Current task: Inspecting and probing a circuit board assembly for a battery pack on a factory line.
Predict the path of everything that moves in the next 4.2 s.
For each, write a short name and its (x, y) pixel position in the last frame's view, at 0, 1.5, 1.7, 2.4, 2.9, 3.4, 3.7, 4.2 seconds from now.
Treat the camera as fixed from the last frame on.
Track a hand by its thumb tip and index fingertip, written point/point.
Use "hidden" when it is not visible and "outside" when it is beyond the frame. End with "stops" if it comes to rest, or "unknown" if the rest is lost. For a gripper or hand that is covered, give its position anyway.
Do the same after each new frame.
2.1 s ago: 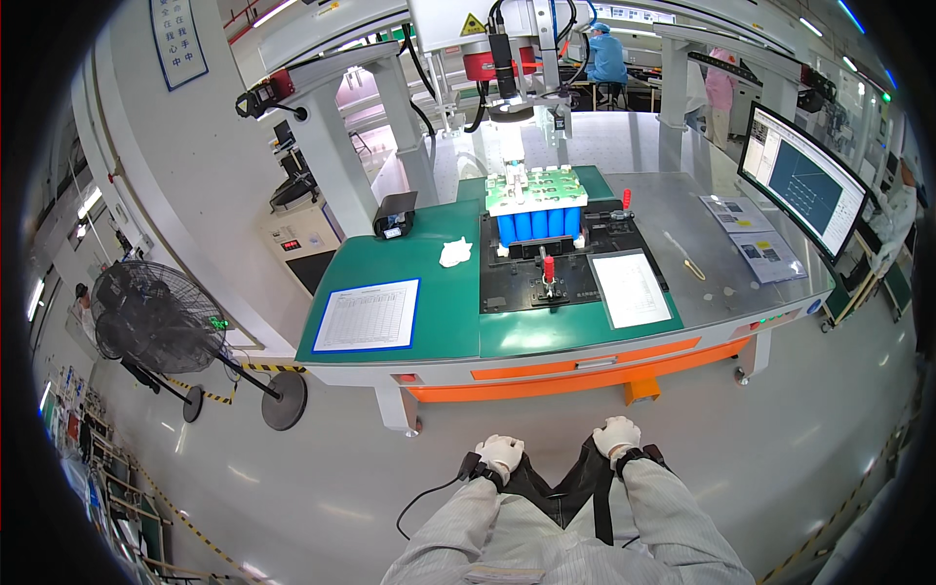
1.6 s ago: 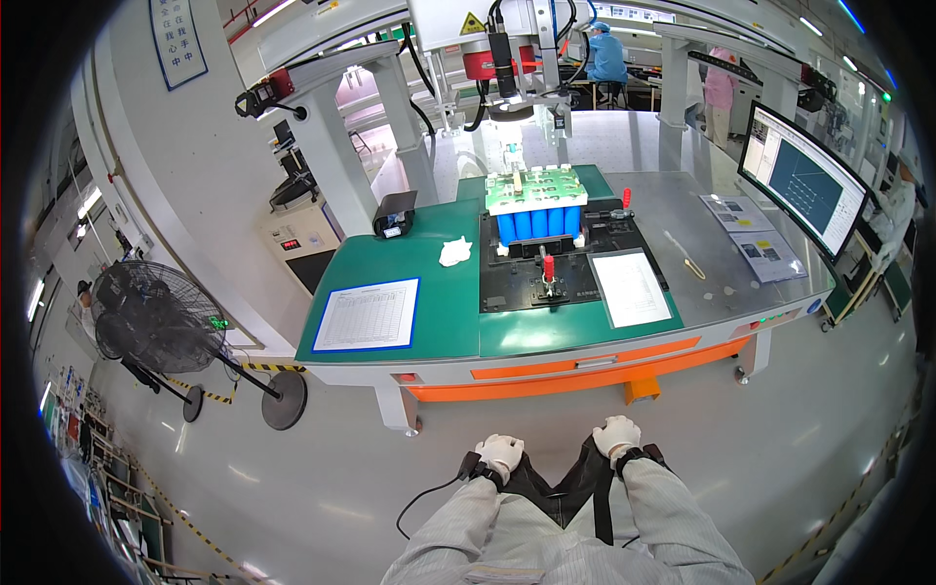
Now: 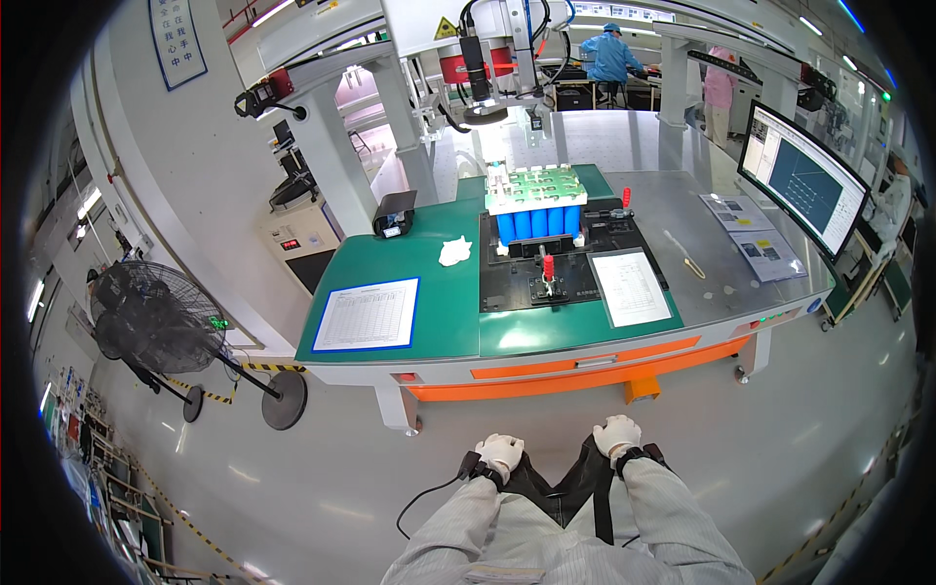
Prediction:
left hand: (522, 442)/(517, 444) (521, 441)/(516, 444) (521, 442)/(516, 445) (501, 394)/(499, 393) (288, 535)/(292, 497) unknown
right hand: (598, 428)/(611, 422) (597, 427)/(610, 423) (598, 427)/(611, 424) (596, 426)/(608, 425) (597, 425)/(609, 423) (598, 428)/(606, 415) (593, 432)/(601, 417) (697, 353)/(699, 346)

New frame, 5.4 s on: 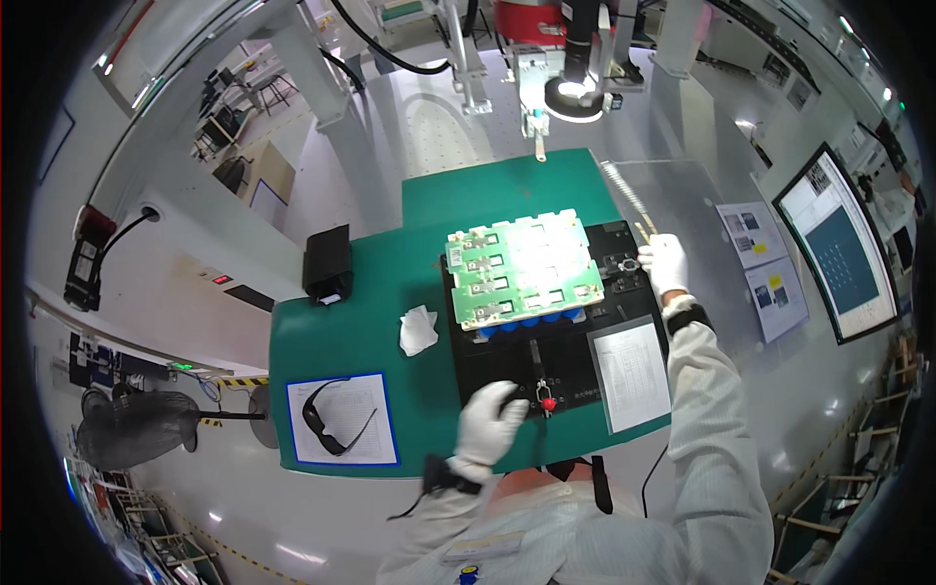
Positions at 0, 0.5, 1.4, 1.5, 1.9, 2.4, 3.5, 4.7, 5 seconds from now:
small thin brush: (630, 200) (663, 202) (534, 151) (534, 140) (544, 140) (706, 294) (702, 321) stops
left hand: (523, 406)/(508, 387) (529, 407)/(526, 411) (426, 382)/(424, 388) stops
right hand: (652, 235)/(650, 240) (683, 217)/(679, 222) (554, 141)/(557, 143) (558, 126)/(550, 133) (572, 131)/(570, 130) (728, 316)/(718, 314) (653, 278)/(657, 288) (556, 260)/(552, 260) (553, 269)/(550, 268)

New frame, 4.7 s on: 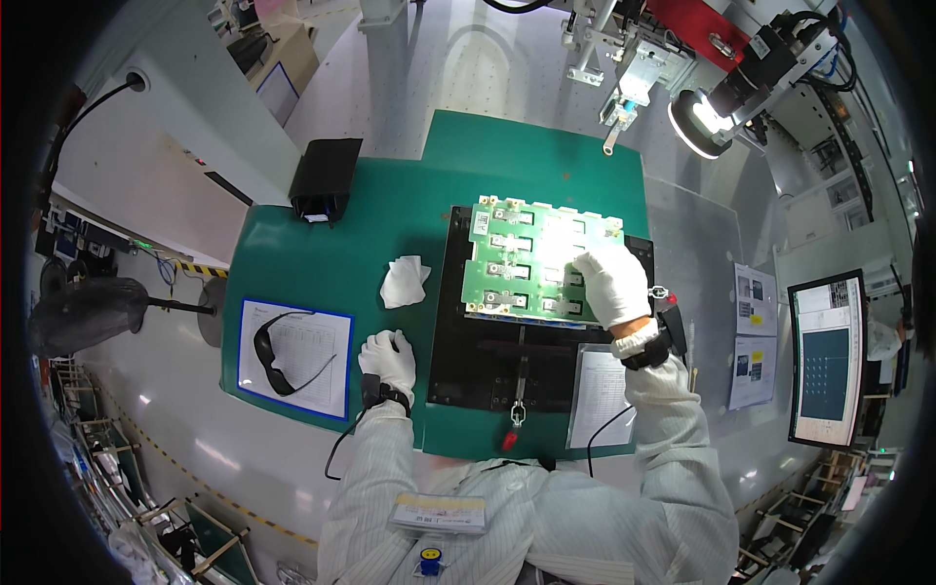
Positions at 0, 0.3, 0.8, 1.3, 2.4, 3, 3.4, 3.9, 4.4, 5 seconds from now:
right hand: (584, 264)/(578, 261) (578, 272)/(574, 270) (584, 306)/(577, 300) (582, 295)/(577, 290) (588, 325)/(580, 321) (586, 329)/(578, 322) (544, 230)/(545, 227) (534, 233)/(532, 230) (531, 255)/(533, 256) (532, 289)/(526, 283)

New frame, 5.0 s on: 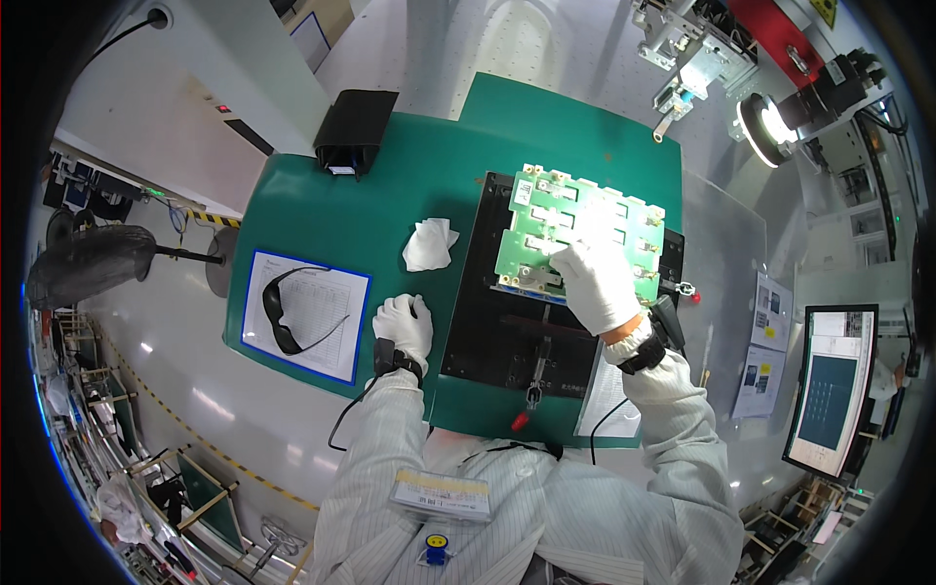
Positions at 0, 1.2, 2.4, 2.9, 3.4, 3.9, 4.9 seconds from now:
battery pack with blue cells and green circuit board: (579, 237) (579, 237) (579, 237) (579, 237) (579, 237) (569, 240) (664, 353)
paper sheet in clear plastic sleeve: (607, 395) (607, 395) (709, 344) (640, 198) (598, 232) (587, 226) (706, 373)
left hand: (417, 298)/(412, 305) (414, 293)/(407, 301) (416, 287)/(408, 294) (418, 289)/(412, 296) (419, 278)/(412, 286) (515, 192)/(517, 208) (647, 312)/(620, 299)
right hand: (566, 268)/(561, 261) (670, 303)/(671, 300) (733, 343)/(732, 348) (662, 245)/(668, 234) (645, 249)/(652, 249) (612, 242)/(610, 241) (721, 361)/(705, 355)

